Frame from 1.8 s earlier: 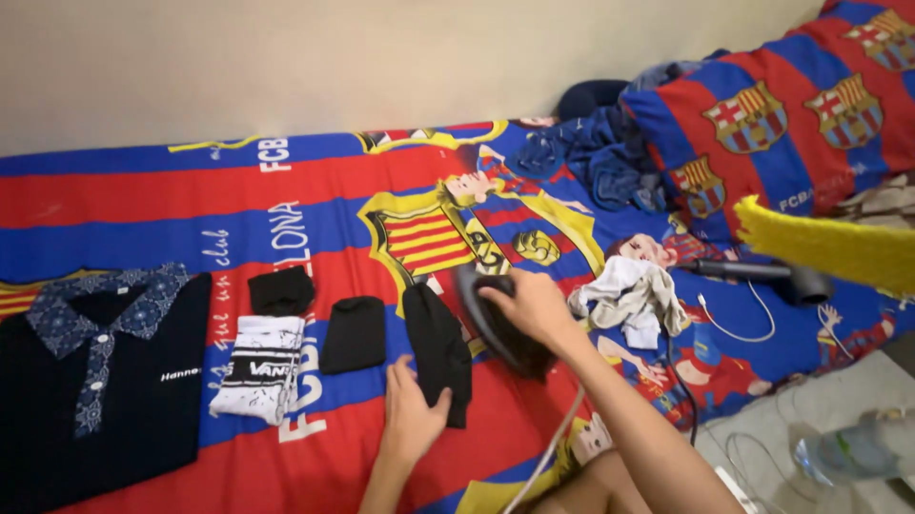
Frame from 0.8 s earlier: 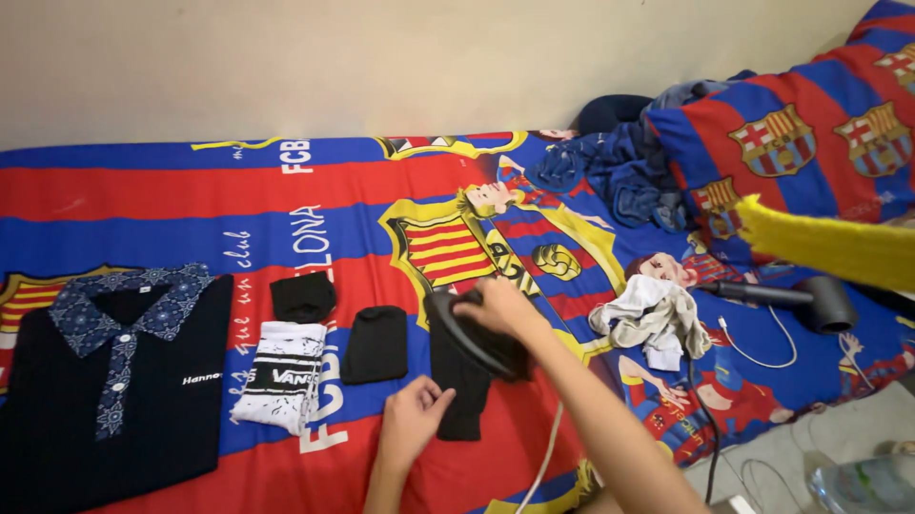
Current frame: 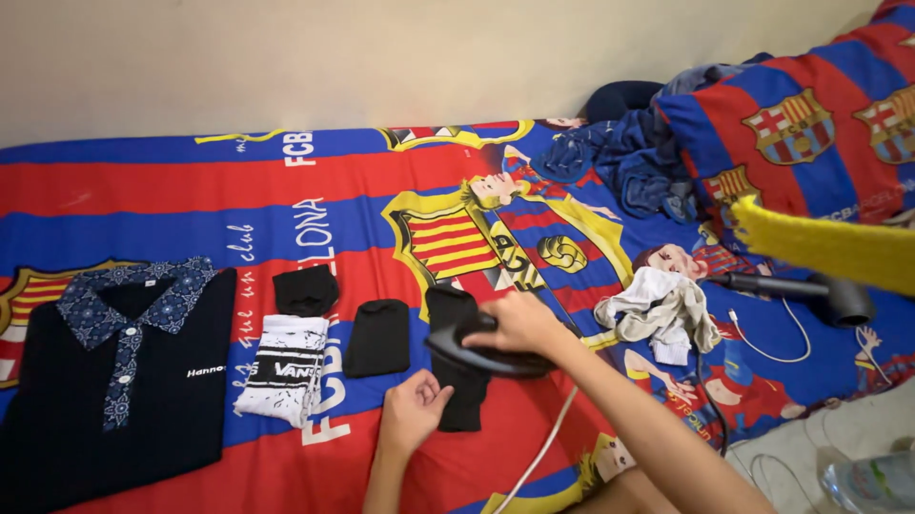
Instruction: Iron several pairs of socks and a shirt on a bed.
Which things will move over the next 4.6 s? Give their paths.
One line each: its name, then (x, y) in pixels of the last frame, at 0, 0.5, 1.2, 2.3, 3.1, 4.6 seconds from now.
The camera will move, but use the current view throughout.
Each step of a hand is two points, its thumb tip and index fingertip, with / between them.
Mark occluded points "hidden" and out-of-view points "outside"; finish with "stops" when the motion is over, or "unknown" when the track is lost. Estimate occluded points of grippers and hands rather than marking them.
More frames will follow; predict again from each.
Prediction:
black clothes iron: (489, 347) (490, 337) (517, 354) (502, 370) (514, 337) (578, 333)
black sock: (457, 374) (457, 374) (457, 374) (457, 374) (457, 374) (459, 354)
left hand: (450, 390)/(433, 396) (437, 382)/(430, 391) (428, 405)/(405, 370) (398, 382)/(404, 391) (452, 409)/(412, 392) (476, 432)/(466, 400)
right hand: (464, 346)/(491, 325) (464, 335)/(490, 315) (487, 342)/(513, 339) (487, 347)/(509, 356) (490, 290)/(508, 309) (557, 274)/(585, 297)

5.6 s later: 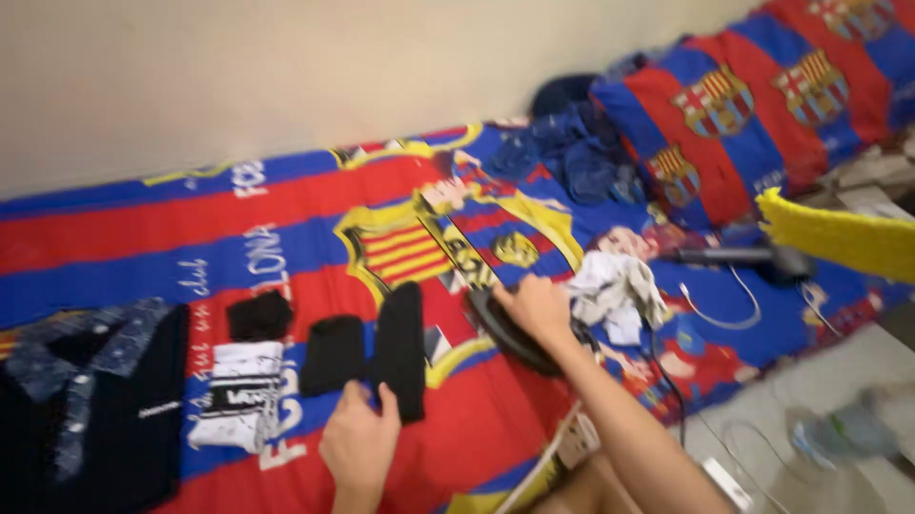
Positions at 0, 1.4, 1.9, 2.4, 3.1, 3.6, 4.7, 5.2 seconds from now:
black clothes iron: (525, 328) (442, 319) (438, 350) (440, 382) (452, 403) (514, 351) (522, 358) (522, 358)
black sock: (399, 351) (399, 351) (399, 351) (399, 351) (399, 351) (399, 351) (405, 406) (406, 378)
left hand: (376, 387)/(368, 404) (371, 393)/(371, 385) (367, 389)/(354, 394) (371, 391)/(358, 395) (365, 389)/(353, 393) (361, 390)/(355, 387) (379, 431)/(381, 411) (400, 404)/(387, 418)
right hand: (490, 282)/(523, 298) (409, 298)/(438, 298) (407, 345)/(435, 339) (411, 378)/(438, 367) (431, 399)/(454, 388) (477, 321)/(505, 333) (441, 438)/(434, 421) (414, 352)/(429, 351)

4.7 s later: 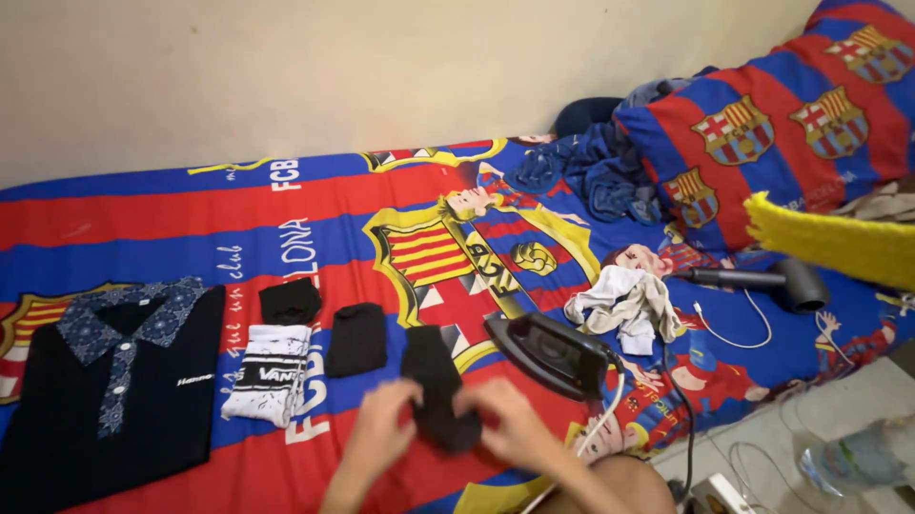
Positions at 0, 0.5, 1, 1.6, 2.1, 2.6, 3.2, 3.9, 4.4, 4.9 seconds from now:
black sock: (437, 390) (436, 367) (439, 370) (358, 340) (344, 339) stops
white sock: (608, 294) (608, 294) (608, 294) (608, 294) (608, 294) (619, 300) (564, 216) (426, 351) (427, 349) (428, 360)
left hand: (408, 413)/(413, 393) (428, 392)/(414, 404) (421, 381)/(400, 371) (330, 333)/(343, 304) (394, 328)/(375, 290) (359, 337)/(356, 307) (425, 332)/(398, 292) (430, 414)/(411, 387) (428, 400)/(417, 384) (433, 399)/(426, 369)
right hand: (470, 423)/(465, 406) (443, 345)/(457, 346) (445, 346)/(443, 321) (373, 372)/(361, 353) (464, 327)/(460, 298) (635, 322)/(641, 309) (602, 196)/(603, 191) (440, 419)/(436, 392) (431, 404)/(431, 381) (446, 390)/(451, 379)

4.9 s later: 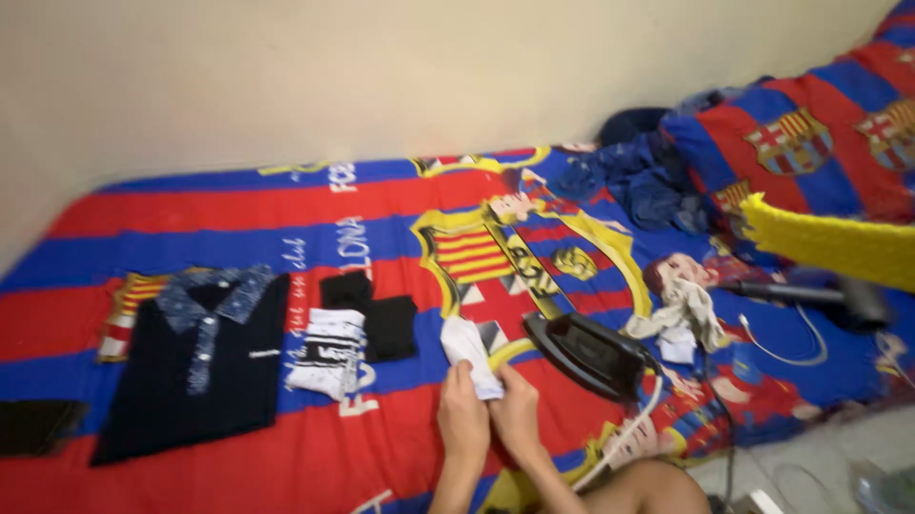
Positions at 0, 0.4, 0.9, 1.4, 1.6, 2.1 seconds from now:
white sock: (469, 356) (467, 356) (466, 369) (469, 383) (458, 391) (473, 359)
left hand: (473, 391)/(467, 362) (466, 388)/(468, 370) (461, 392)/(454, 365) (461, 393)/(463, 374) (442, 387)/(455, 374) (466, 383)/(459, 367)
right hand: (485, 384)/(490, 374) (486, 380)/(485, 361) (481, 382)/(480, 366) (480, 370)/(483, 362) (479, 367)/(473, 361) (472, 366)/(470, 348)

